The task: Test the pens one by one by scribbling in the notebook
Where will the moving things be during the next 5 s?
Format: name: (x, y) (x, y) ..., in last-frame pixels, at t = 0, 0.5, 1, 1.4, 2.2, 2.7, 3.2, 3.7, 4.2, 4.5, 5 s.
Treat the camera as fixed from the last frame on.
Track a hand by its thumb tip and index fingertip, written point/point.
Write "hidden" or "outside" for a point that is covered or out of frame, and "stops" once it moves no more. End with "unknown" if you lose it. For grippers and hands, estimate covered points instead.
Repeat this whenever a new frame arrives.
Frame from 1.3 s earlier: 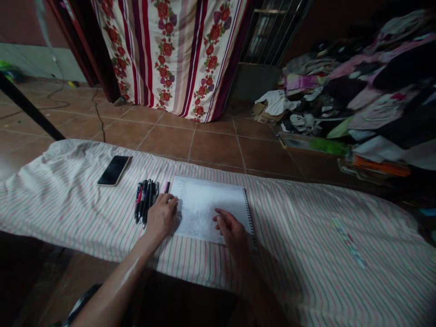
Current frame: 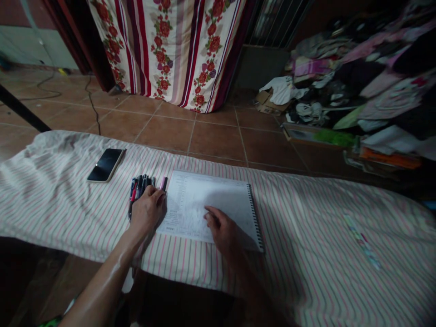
black pen (main barrel): hidden hidden hidden hidden (148, 177) (181, 194) (196, 201) (211, 209) (208, 217) (209, 215) (213, 218)
left hand: (163, 196)/(164, 194) (155, 194)/(156, 192) (150, 194)/(150, 193) (150, 194)/(147, 188) (153, 185)/(150, 181) (185, 194)/(182, 191) (202, 206)/(195, 199) (208, 213)/(210, 208) (210, 223)/(213, 216) (210, 223)/(214, 214) (214, 224)/(215, 229)
right hand: (209, 216)/(204, 208) (209, 216)/(204, 210) (209, 216)/(204, 210) (210, 216)/(204, 210) (210, 217)/(204, 211) (211, 212)/(206, 207) (221, 207)/(217, 202) (232, 205)/(226, 201) (221, 208)/(217, 208) stops

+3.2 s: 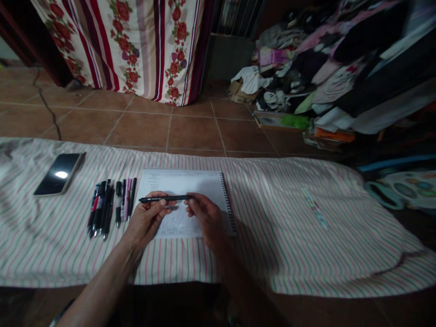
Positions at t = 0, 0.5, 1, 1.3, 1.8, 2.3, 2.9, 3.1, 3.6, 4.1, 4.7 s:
black pen (main barrel): (164, 198) (180, 204) (179, 212) (181, 210) (184, 212) (181, 208) (181, 214) (181, 217) (179, 214) (181, 212) (182, 210)
left hand: (169, 202)/(164, 196) (175, 209)/(180, 203) (182, 217)/(186, 210) (182, 218)/(186, 207) (185, 218)/(188, 223) (182, 217)/(186, 206) (185, 217)/(187, 207) (179, 209)/(184, 206) (168, 207)/(176, 210) (181, 219)/(183, 216) (180, 218)/(179, 207)
right hand: (190, 200)/(187, 196) (201, 196)/(197, 193) (190, 201)/(188, 201) (189, 201)/(190, 204) (192, 202)/(189, 203) (195, 198)/(187, 199) (192, 201)/(188, 199) (199, 197)/(196, 195) (204, 195)/(203, 192) (194, 199)/(190, 196) (195, 199)/(198, 214)

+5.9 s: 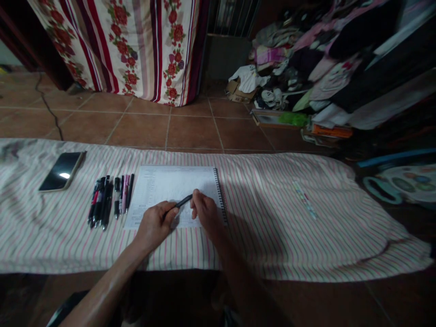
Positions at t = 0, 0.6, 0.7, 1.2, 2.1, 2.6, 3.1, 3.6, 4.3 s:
black pen (main barrel): (181, 203) (179, 205) (178, 204) (183, 202) (185, 202) (191, 205) (191, 210) (188, 206) (186, 206)
left hand: (177, 209)/(180, 213) (180, 208)/(181, 201) (179, 208)/(180, 201) (179, 209)/(182, 206) (182, 210)/(182, 205) (188, 213)/(188, 206) (192, 207)/(194, 220) (189, 205)/(189, 219) (186, 206)/(185, 219)
right hand: (195, 190)/(192, 208) (194, 192)/(190, 191) (197, 190)/(193, 189) (194, 191)/(190, 192) (197, 189)/(191, 193) (201, 188)/(196, 195) (203, 190)/(194, 194) (196, 191)/(195, 197) (195, 193)/(198, 182)

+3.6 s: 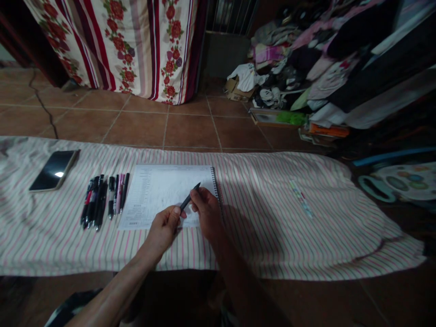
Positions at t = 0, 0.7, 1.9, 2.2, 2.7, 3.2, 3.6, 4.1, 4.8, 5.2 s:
black pen (main barrel): (183, 205) (181, 205) (181, 205) (181, 206) (181, 208) (181, 213) (181, 210) (171, 215) (168, 217) (167, 217)
black pen tip section: hidden hidden hidden (195, 189) (196, 191) (197, 191) (195, 191) (191, 193) (198, 191) (204, 189)
left hand: (184, 205)/(184, 218) (181, 206)/(181, 219) (183, 205)/(181, 218) (183, 206)/(182, 219) (182, 208)/(183, 220) (185, 212)/(185, 206) (185, 211)/(186, 207) (187, 208)/(184, 212) (185, 212)/(179, 217) (178, 212)/(177, 218)
right hand: (192, 191)/(191, 196) (191, 192)/(194, 181) (192, 191)/(196, 181) (195, 190)/(197, 183) (197, 189)/(199, 182) (198, 188)/(199, 182) (197, 189)/(199, 183) (191, 192)/(192, 184) (200, 188)/(202, 181) (205, 187)/(208, 179)

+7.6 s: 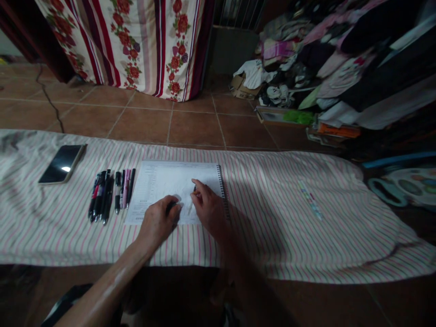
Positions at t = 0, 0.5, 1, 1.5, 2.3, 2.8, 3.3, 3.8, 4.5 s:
black pen (main barrel): (170, 206) (169, 206) (165, 201) (174, 204) (179, 203) (174, 195) (166, 193) (171, 191) (174, 195)
thin pen ink refill: (193, 195) (191, 185) (191, 187) (202, 192) (203, 191) (202, 195) stops
left hand: (178, 205)/(178, 201) (179, 206)/(180, 191) (171, 203)/(170, 181) (178, 206)/(183, 195) (181, 205)/(189, 197) (176, 201)/(179, 191) (173, 195)/(169, 189) (176, 191)/(175, 187) (178, 197)/(178, 194)
right hand: (194, 193)/(191, 183) (190, 194)/(186, 194) (172, 207)/(166, 199) (184, 203)/(171, 199) (186, 203)/(174, 198) (203, 190)/(201, 187) (211, 197)/(215, 196) (211, 198)/(212, 198) (212, 196)/(213, 193)

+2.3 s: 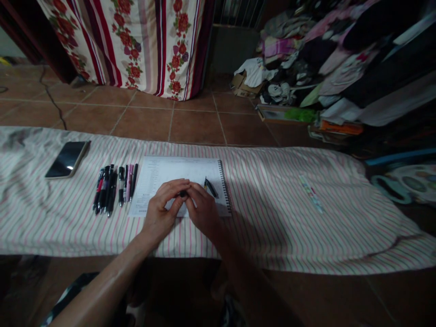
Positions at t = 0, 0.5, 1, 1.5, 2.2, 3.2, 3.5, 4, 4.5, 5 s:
black pen (main barrel): (182, 193) (177, 187) (169, 185) (173, 184) (176, 188) stops
black pen tip section: (212, 188) (210, 185) (211, 186) (210, 186) (212, 186) (205, 184) (202, 186) (201, 186) hidden hidden
thin pen ink refill: (205, 183) (204, 186) (203, 189) (203, 189) (203, 189) (203, 189) (199, 188) (197, 187) (197, 182) (201, 179)
left hand: (184, 196)/(191, 188) (179, 192)/(182, 183) (176, 188)/(172, 182) (179, 184)/(177, 181) (180, 190)/(180, 187) stops
right hand: (188, 194)/(177, 190) (206, 183)/(203, 180) (213, 191)/(217, 190) (213, 192)/(214, 192) (214, 190)/(214, 187) (195, 195)/(203, 195) (192, 196)/(201, 195) (197, 193)/(201, 196) (198, 189)/(197, 194) (197, 185)/(199, 181)

